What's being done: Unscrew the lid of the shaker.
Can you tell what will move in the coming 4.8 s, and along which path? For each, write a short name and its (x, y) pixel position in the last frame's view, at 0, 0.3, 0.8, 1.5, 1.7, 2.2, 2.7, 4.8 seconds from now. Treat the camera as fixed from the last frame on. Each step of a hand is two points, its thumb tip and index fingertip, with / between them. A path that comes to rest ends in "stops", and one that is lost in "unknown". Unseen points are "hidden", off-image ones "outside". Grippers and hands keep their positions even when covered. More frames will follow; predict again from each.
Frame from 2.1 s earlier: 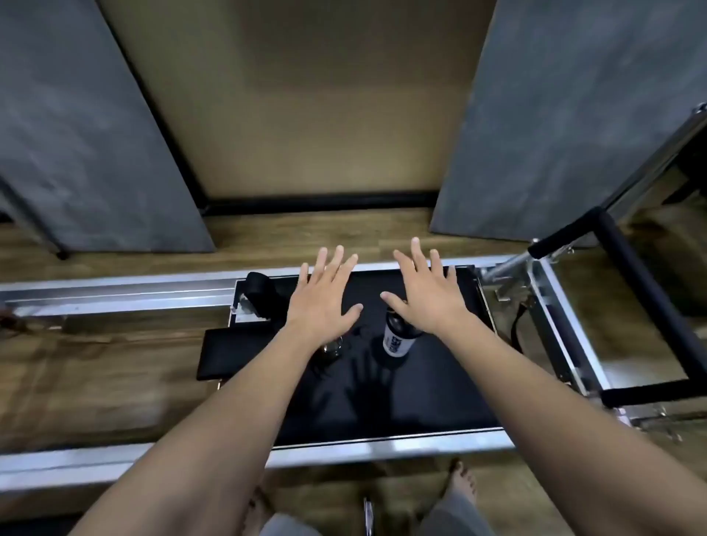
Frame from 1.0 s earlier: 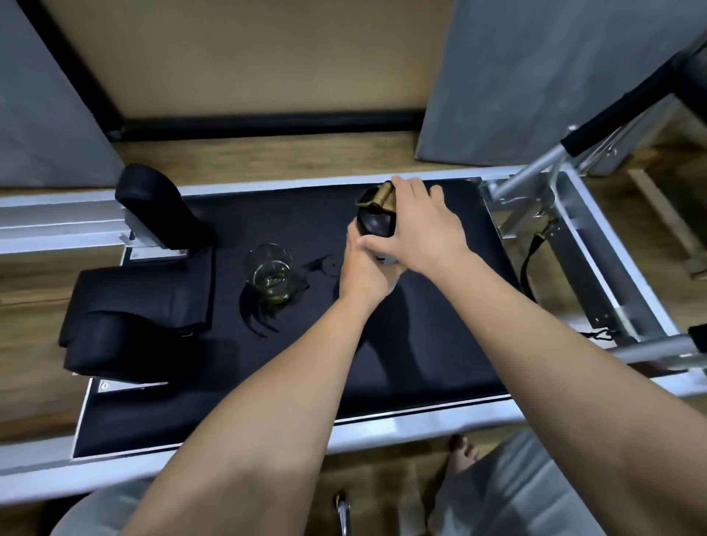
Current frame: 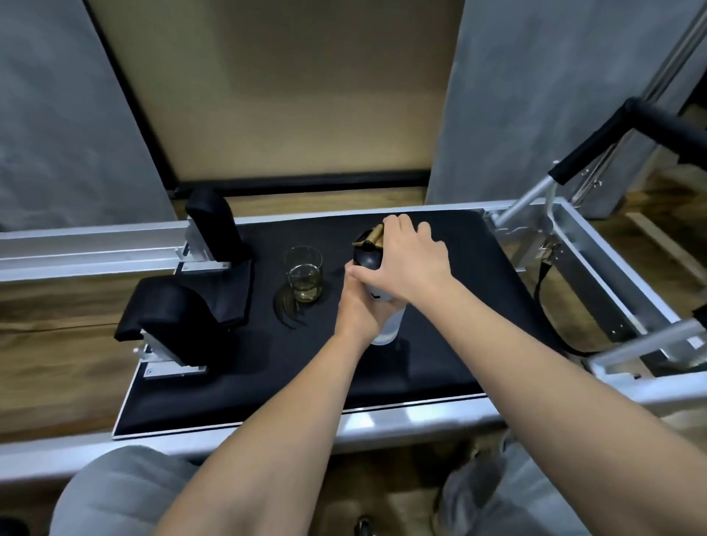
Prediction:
left hand: (374, 274)/(380, 277) (413, 294)/(385, 267) (413, 292)/(380, 251) (403, 294)/(378, 262) (404, 294)/(376, 258) (399, 282)/(380, 262) (404, 282)/(385, 266) unknown
right hand: (347, 269)/(390, 237) (356, 260)/(397, 233) (360, 260)/(393, 229) (380, 280)/(366, 243) (362, 245)/(368, 215) (365, 277)/(363, 239) (351, 265)/(373, 228) (348, 252)/(395, 204)

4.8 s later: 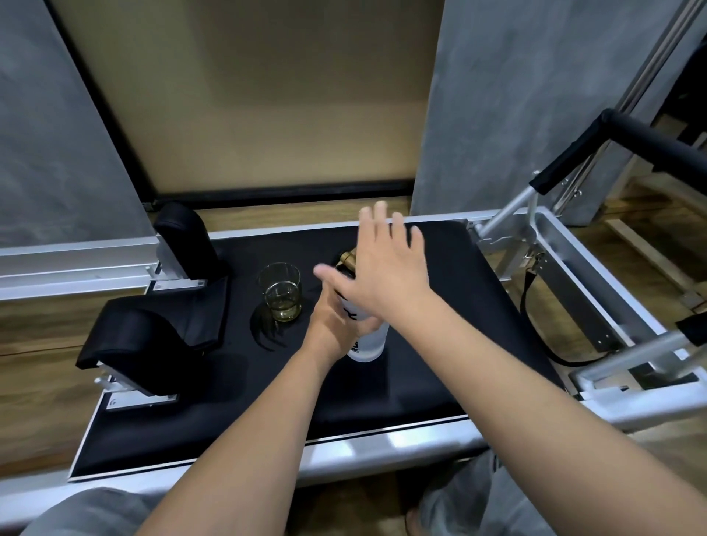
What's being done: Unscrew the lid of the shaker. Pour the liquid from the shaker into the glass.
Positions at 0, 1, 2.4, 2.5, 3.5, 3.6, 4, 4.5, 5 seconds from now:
translucent shaker cup: hidden (364, 319) (365, 319) (365, 319) (366, 319) (366, 319) (363, 305) stops
black and gold shaker lid: (357, 271) (358, 276) (358, 273) (359, 273) (360, 272) (360, 273) (390, 227) (429, 307) (417, 307)
right hand: (323, 273)/(373, 220) (347, 288)/(336, 259) (330, 286)/(343, 257) (329, 286)/(332, 258) (332, 303)/(351, 237) (336, 301)/(351, 244) (372, 231)/(390, 207) (433, 289)/(431, 298) (433, 313)/(430, 313)

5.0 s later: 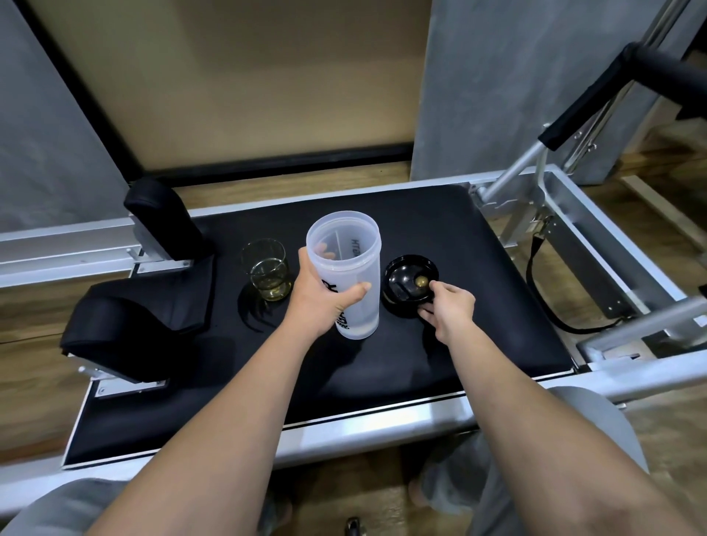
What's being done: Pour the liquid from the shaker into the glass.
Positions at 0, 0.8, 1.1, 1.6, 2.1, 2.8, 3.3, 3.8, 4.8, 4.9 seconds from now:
translucent shaker cup: (348, 276) (338, 274) (325, 268) (316, 272) (315, 271) (318, 270) (315, 268) stops
black and gold shaker lid: (410, 282) (393, 307) stops
left hand: (366, 290)/(328, 250) (356, 274)/(316, 248) (329, 247)/(301, 251) (315, 261)/(310, 266) (303, 257)/(309, 268) (303, 254)/(312, 271) (300, 252)/(310, 272) stops
right hand: (430, 287)/(427, 286) (341, 317)/(357, 254) (308, 314)/(347, 235) (309, 306)/(330, 232) (307, 304)/(322, 236) (312, 304)/(323, 238) (307, 303)/(319, 236) (303, 305)/(320, 237) (311, 297)/(322, 232) (311, 298)/(322, 231)

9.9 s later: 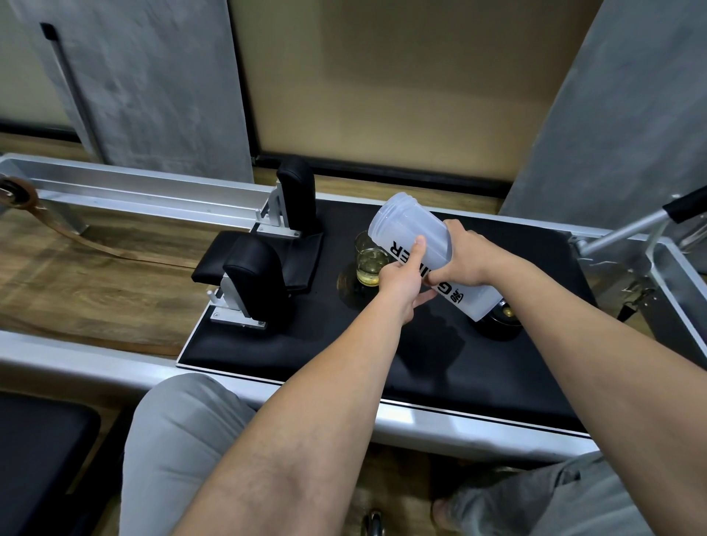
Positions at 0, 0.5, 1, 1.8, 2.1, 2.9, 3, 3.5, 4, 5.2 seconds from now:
translucent shaker cup: (434, 256) (434, 256) (434, 256) (438, 250) (439, 247) (440, 246) (439, 245) (439, 244) (439, 243) (441, 237)
left hand: (424, 239)/(427, 261) (423, 239)/(426, 260) (424, 238)/(427, 260) (427, 231)/(429, 253) (428, 228)/(430, 251) (428, 226)/(432, 247) (428, 226)/(431, 248) (427, 224)/(430, 246) (428, 224)/(430, 244) (430, 218)/(432, 240)
right hand: (426, 285)/(441, 235) (426, 285)/(441, 236) (426, 284)/(442, 234) (429, 278)/(446, 229) (431, 275)/(445, 224) (433, 274)/(446, 222) (432, 274)/(446, 222) (431, 273)/(448, 221) (434, 270)/(449, 220) (434, 266)/(450, 216)

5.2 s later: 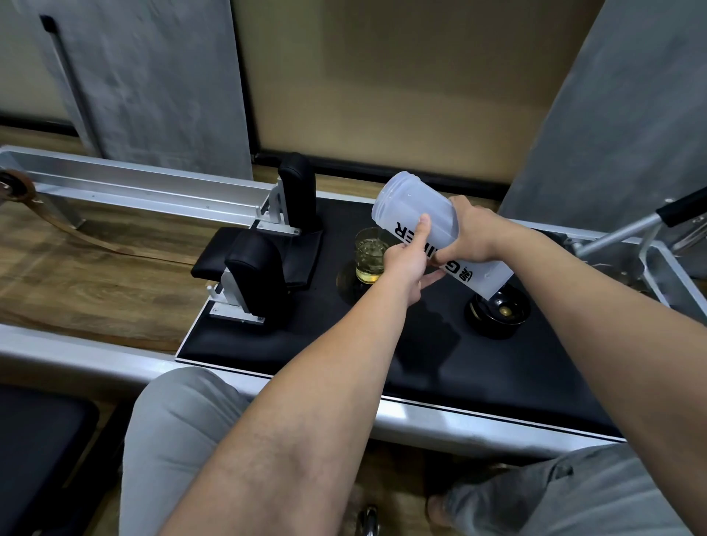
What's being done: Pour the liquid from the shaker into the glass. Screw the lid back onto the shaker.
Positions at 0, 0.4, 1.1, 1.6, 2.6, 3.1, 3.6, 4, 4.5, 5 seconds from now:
translucent shaker cup: (441, 235) (441, 233) (441, 232) (441, 233) (427, 262) (438, 197) (445, 272) (455, 273) stops
black and gold shaker lid: (500, 308) (500, 308) (500, 308) (500, 308) (500, 308) (500, 308) (500, 308) (500, 308) (506, 300) (540, 245)
left hand: (430, 217)/(431, 238) (431, 215)/(434, 236) (430, 213)/(433, 235) (430, 215)/(433, 237) (422, 246)/(419, 258) (450, 191)/(430, 194) (457, 285)/(423, 258) (462, 294)/(432, 260) (460, 296)/(430, 261) (481, 243)/(428, 200)
right hand: (433, 263)/(450, 215) (433, 262)/(450, 212) (433, 259)/(450, 209) (433, 262)/(451, 212) (417, 291)/(437, 236) (417, 232)/(463, 174) (430, 303)/(459, 266) (476, 321)/(521, 279) (480, 313)/(531, 288) (504, 259)/(548, 241)

